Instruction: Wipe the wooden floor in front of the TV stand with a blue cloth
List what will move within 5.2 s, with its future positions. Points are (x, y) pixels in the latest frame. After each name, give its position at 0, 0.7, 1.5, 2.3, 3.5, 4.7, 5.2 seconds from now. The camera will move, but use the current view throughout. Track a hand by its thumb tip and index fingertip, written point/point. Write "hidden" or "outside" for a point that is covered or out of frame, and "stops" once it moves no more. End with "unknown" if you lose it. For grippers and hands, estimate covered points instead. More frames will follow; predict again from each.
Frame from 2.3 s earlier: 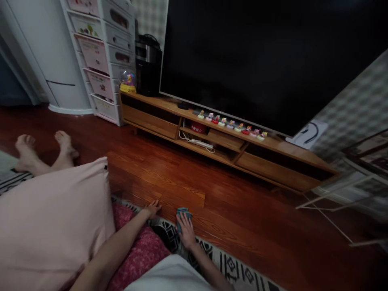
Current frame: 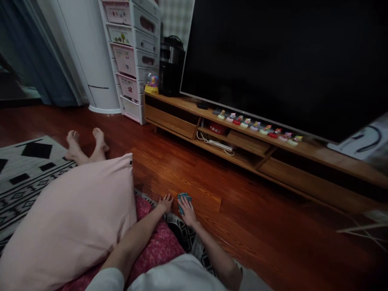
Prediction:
blue cloth: (184, 201) (209, 215) (213, 203) (237, 221) (198, 210) (240, 225) (208, 207)
left hand: (171, 212)/(174, 199) (171, 212)/(179, 202) (176, 218)/(186, 212) (175, 217)/(187, 212) (171, 218)/(182, 212) stops
right hand: (181, 210)/(178, 199) (201, 222)/(203, 209) (205, 207)/(209, 198) (227, 221)/(233, 214) (196, 222)/(194, 207) (228, 224)/(233, 216) (202, 214)/(202, 203)

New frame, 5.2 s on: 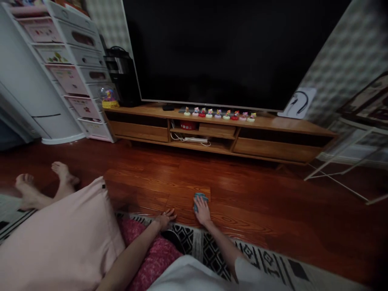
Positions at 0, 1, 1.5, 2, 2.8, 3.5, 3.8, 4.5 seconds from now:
blue cloth: (200, 201) (216, 196) (195, 211) (214, 208) (209, 215) (196, 211) (194, 210) (195, 218)
right hand: (196, 210)/(194, 199) (210, 200)/(210, 193) (188, 220)/(186, 209) (207, 214)/(207, 206) (203, 223)/(201, 213) (192, 221)/(188, 211) (190, 220)/(186, 210) (192, 229)/(186, 218)

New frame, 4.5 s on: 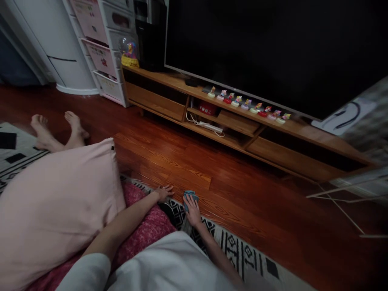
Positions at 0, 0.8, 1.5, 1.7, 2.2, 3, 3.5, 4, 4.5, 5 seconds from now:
blue cloth: (190, 199) (188, 198) (192, 201) (193, 199) (193, 194) (194, 189) (208, 183) (212, 203) (195, 184) (228, 197)
right hand: (185, 207)/(182, 196) (184, 208)/(180, 197) (186, 211)/(183, 200) (187, 206)/(185, 196) (189, 203)/(185, 192) (189, 197)/(187, 187) (201, 186)/(203, 178) (206, 208)/(206, 198) (189, 189)/(190, 180) (219, 197)/(222, 191)

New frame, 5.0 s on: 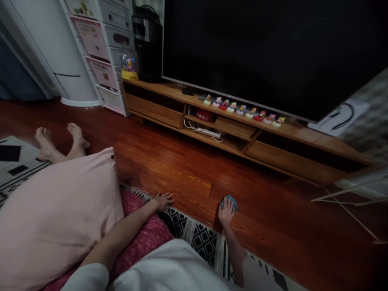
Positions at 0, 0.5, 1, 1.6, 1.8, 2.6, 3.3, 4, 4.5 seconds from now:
blue cloth: (229, 204) (186, 200) (229, 202) (234, 192) (225, 182) (221, 183) (199, 198) (185, 199) (223, 211)
left hand: (166, 210)/(175, 203) (166, 210)/(175, 202) (168, 204)/(177, 196) (169, 206)/(178, 198) (170, 207)/(178, 199) (168, 205)/(178, 198) (166, 207)/(175, 197) (162, 208)/(169, 199) (160, 207)/(168, 199)
right hand: (220, 204)/(223, 197) (184, 211)/(181, 199) (219, 201)/(223, 196) (225, 192)/(229, 186) (218, 180)/(223, 176) (214, 184)/(216, 178) (198, 210)/(194, 196) (181, 211)/(180, 196) (210, 214)/(218, 205)

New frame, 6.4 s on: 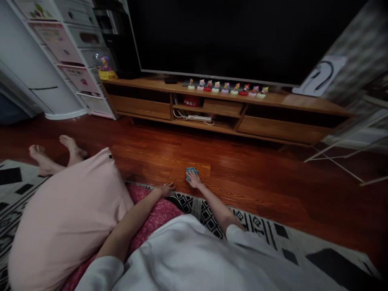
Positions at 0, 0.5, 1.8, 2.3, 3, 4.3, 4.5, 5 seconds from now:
blue cloth: (192, 174) (190, 190) (207, 184) (214, 171) (200, 184) (177, 175) (178, 187) (178, 179)
right hand: (187, 180)/(186, 173) (186, 199)/(182, 190) (204, 191)/(202, 182) (208, 175)/(209, 169) (195, 192)/(193, 182) (175, 184)/(171, 176) (178, 198)/(171, 188) (177, 188)/(172, 181)

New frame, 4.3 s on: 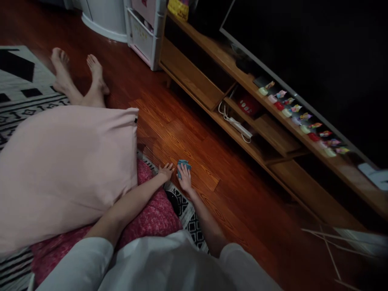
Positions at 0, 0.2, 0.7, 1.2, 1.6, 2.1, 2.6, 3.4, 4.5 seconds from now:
blue cloth: (184, 169) (179, 181) (183, 174) (206, 185) (196, 195) (213, 186) (204, 186) (214, 188) (195, 193)
right hand: (178, 176)/(178, 166) (173, 190)/(172, 178) (177, 182)/(177, 171) (198, 187)/(200, 179) (189, 203)/(190, 192) (204, 188)/(208, 181) (196, 188)/(199, 180) (206, 187)/(209, 180) (187, 201)/(189, 189)

